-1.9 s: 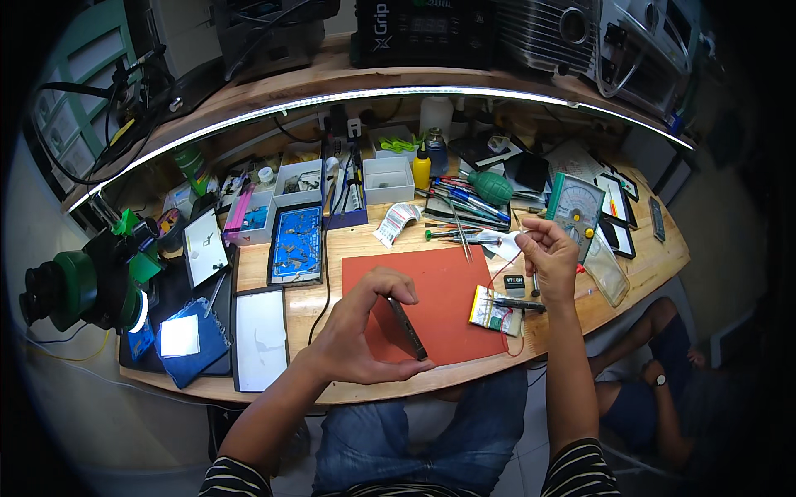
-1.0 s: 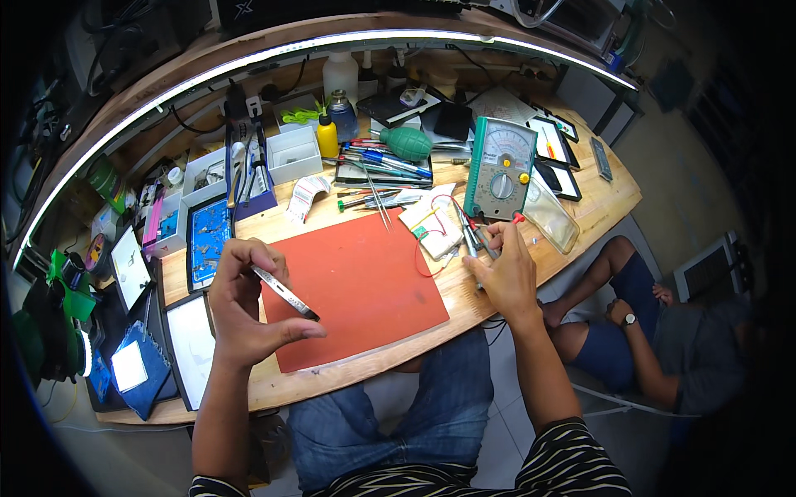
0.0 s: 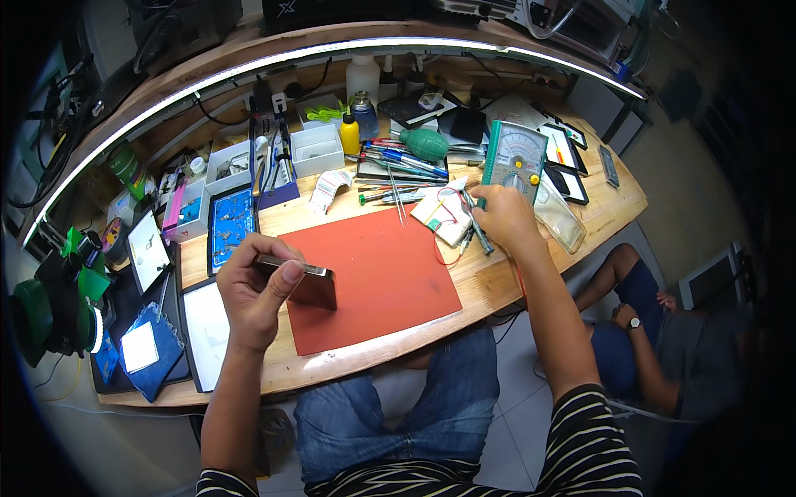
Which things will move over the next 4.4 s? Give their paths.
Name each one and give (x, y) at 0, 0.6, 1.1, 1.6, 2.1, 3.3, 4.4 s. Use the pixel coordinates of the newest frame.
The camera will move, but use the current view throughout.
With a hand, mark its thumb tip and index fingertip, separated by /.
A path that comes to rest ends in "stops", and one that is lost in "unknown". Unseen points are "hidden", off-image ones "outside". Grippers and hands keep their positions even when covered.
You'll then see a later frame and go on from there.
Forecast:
gold smartphone with black screen: (307, 281) (382, 282) (401, 287) (381, 288) (315, 302) (318, 281) (319, 290)
taped battery pack with red probe wires: (444, 215) (453, 229) (452, 228) (417, 245) (306, 276) (316, 339) (299, 259)
left hand: (299, 267)/(286, 259) (395, 235)/(387, 246) (432, 228)/(423, 233) (383, 225)/(378, 234) (275, 265)/(285, 265) (278, 271)/(282, 280) (296, 254)/(302, 255)
right hand: (479, 208)/(481, 202) (480, 188)/(474, 198) (461, 214)/(453, 212) (465, 256)/(456, 251) (427, 310)/(429, 312) (453, 427)/(447, 433) (439, 324)/(427, 305)

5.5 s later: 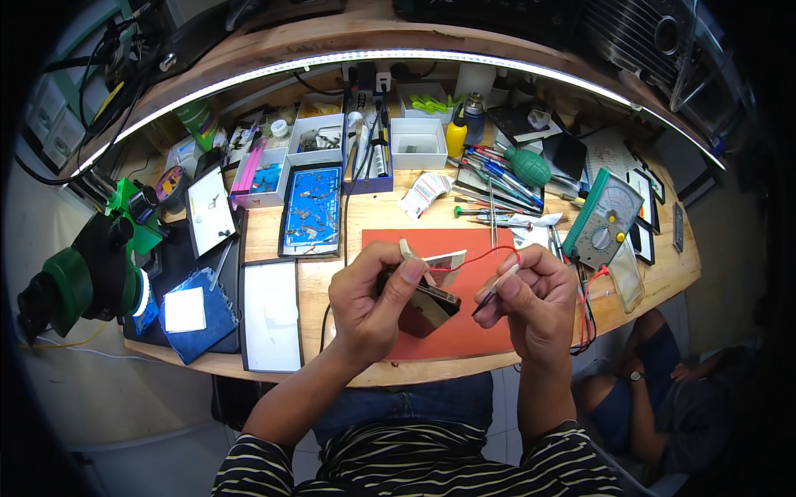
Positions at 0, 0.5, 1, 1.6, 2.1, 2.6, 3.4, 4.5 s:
right hand: (507, 278)/(502, 269) (478, 273)/(481, 256) (455, 280)/(463, 262) (449, 279)/(459, 265) stops

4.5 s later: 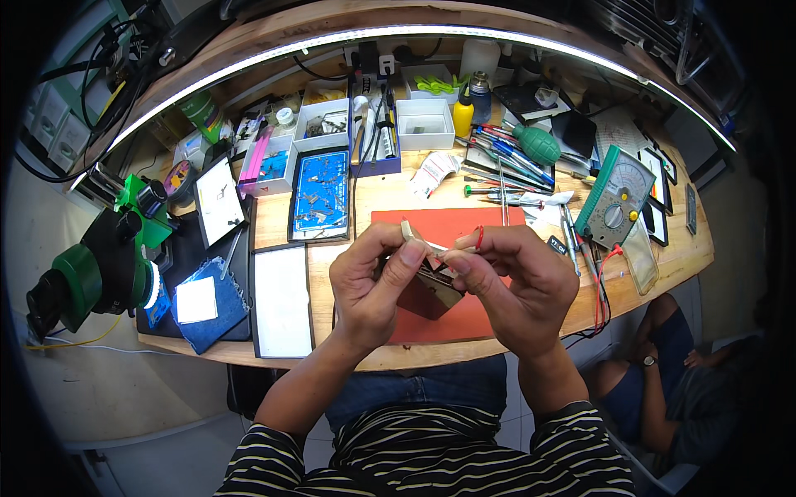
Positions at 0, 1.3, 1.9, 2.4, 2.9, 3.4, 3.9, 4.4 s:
right hand: (456, 260)/(466, 241) (451, 268)/(460, 248) (453, 265)/(466, 249) (453, 263)/(460, 247) (444, 272)/(456, 256) stops

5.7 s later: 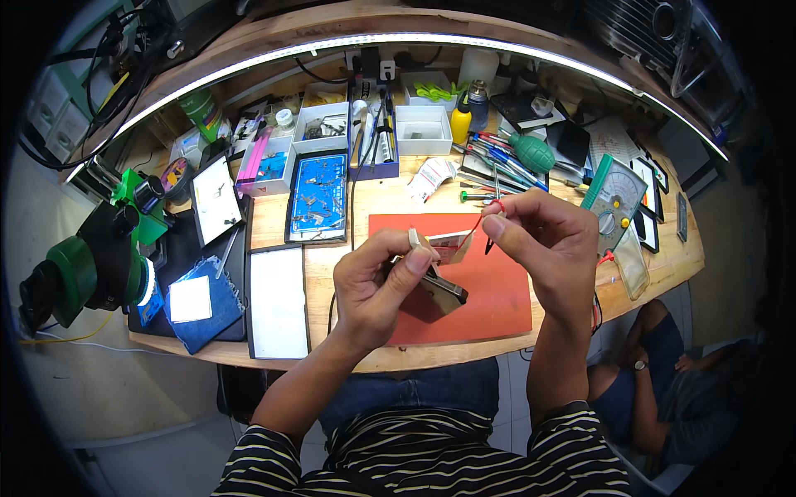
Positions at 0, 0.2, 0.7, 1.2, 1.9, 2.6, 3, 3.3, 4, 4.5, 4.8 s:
taped battery pack with red probe wires: (448, 246) (438, 231) (456, 266) (451, 272) (444, 272) (439, 268) (445, 271) (436, 268) (435, 266) (441, 272) (442, 271)
right hand: (490, 223)/(490, 213) (484, 228)/(482, 216) (490, 246)/(486, 232) (468, 266)/(469, 249) (456, 270)/(456, 252) (458, 258)/(457, 242) (459, 259)/(457, 239) (454, 262)/(456, 243) (450, 269)/(453, 249) (455, 269)/(462, 250) (460, 269)/(466, 249)

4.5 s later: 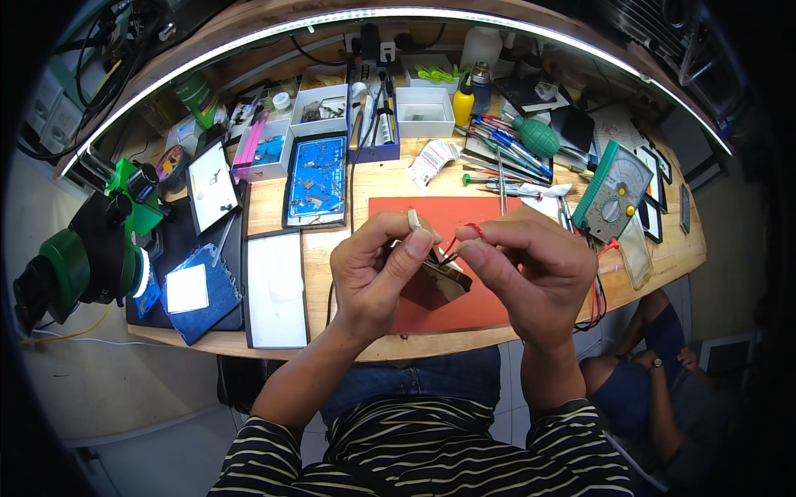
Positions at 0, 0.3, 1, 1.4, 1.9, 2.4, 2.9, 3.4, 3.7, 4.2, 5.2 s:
gold smartphone with black screen: (435, 282) (434, 282) (435, 284) (436, 283) (435, 282) (436, 280) (427, 274) (402, 274) (413, 277) (428, 284) (413, 310)
taped battery pack with red probe wires: (445, 256) (447, 255) (440, 254) (442, 253) (448, 254) (523, 250) (611, 259) (698, 275) (693, 223) hidden hidden
left hand: (418, 238)/(430, 235) (420, 239)/(432, 235) (417, 237)/(430, 238) (423, 233)/(431, 233) (419, 231)/(429, 233) (430, 231)/(434, 238) (468, 307)/(401, 214) (446, 298)/(383, 223) (445, 294)/(374, 211) (439, 313)/(439, 227) (425, 337)/(441, 260)
right hand: (461, 254)/(468, 233) (466, 253)/(473, 231) (457, 258)/(464, 237) (463, 252)/(469, 234) (489, 242)/(494, 225) (632, 199)/(622, 165) (731, 236)/(727, 202) (761, 233)/(756, 225) (730, 185)/(727, 184) (679, 231)/(679, 239) (570, 253)/(578, 251)

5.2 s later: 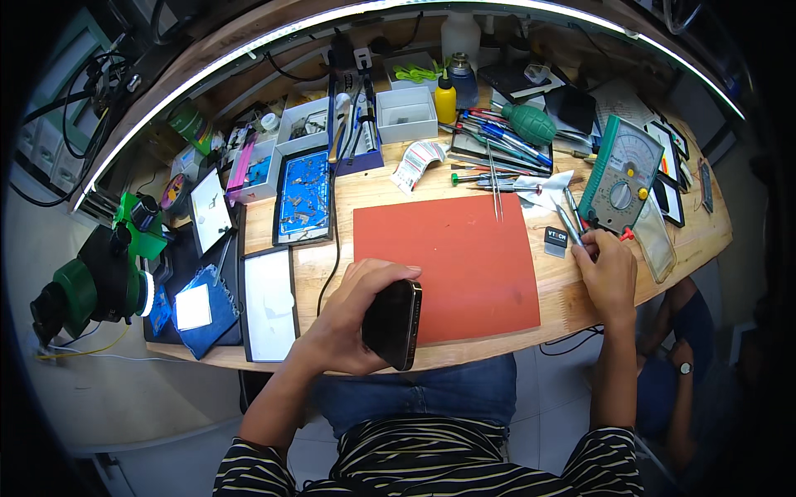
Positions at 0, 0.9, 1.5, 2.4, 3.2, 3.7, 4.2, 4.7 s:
gold smartphone with black screen: (391, 323) (379, 272) (399, 318) (405, 323) stops
silver precision screwdriver: (571, 229) (422, 289) (511, 316) (509, 307) stops
left hand: (409, 351)/(415, 270) (407, 301)/(392, 215) (397, 349)/(425, 281) (401, 354)/(419, 286) (407, 353)/(430, 284) (415, 360)/(425, 289) stops
right hand: (579, 248)/(588, 245) (403, 331)/(430, 322) (527, 321)/(530, 307) (518, 304)/(524, 306) (516, 305)/(516, 308) (512, 309)/(513, 303) (512, 310)/(513, 302) (510, 318)/(510, 298)

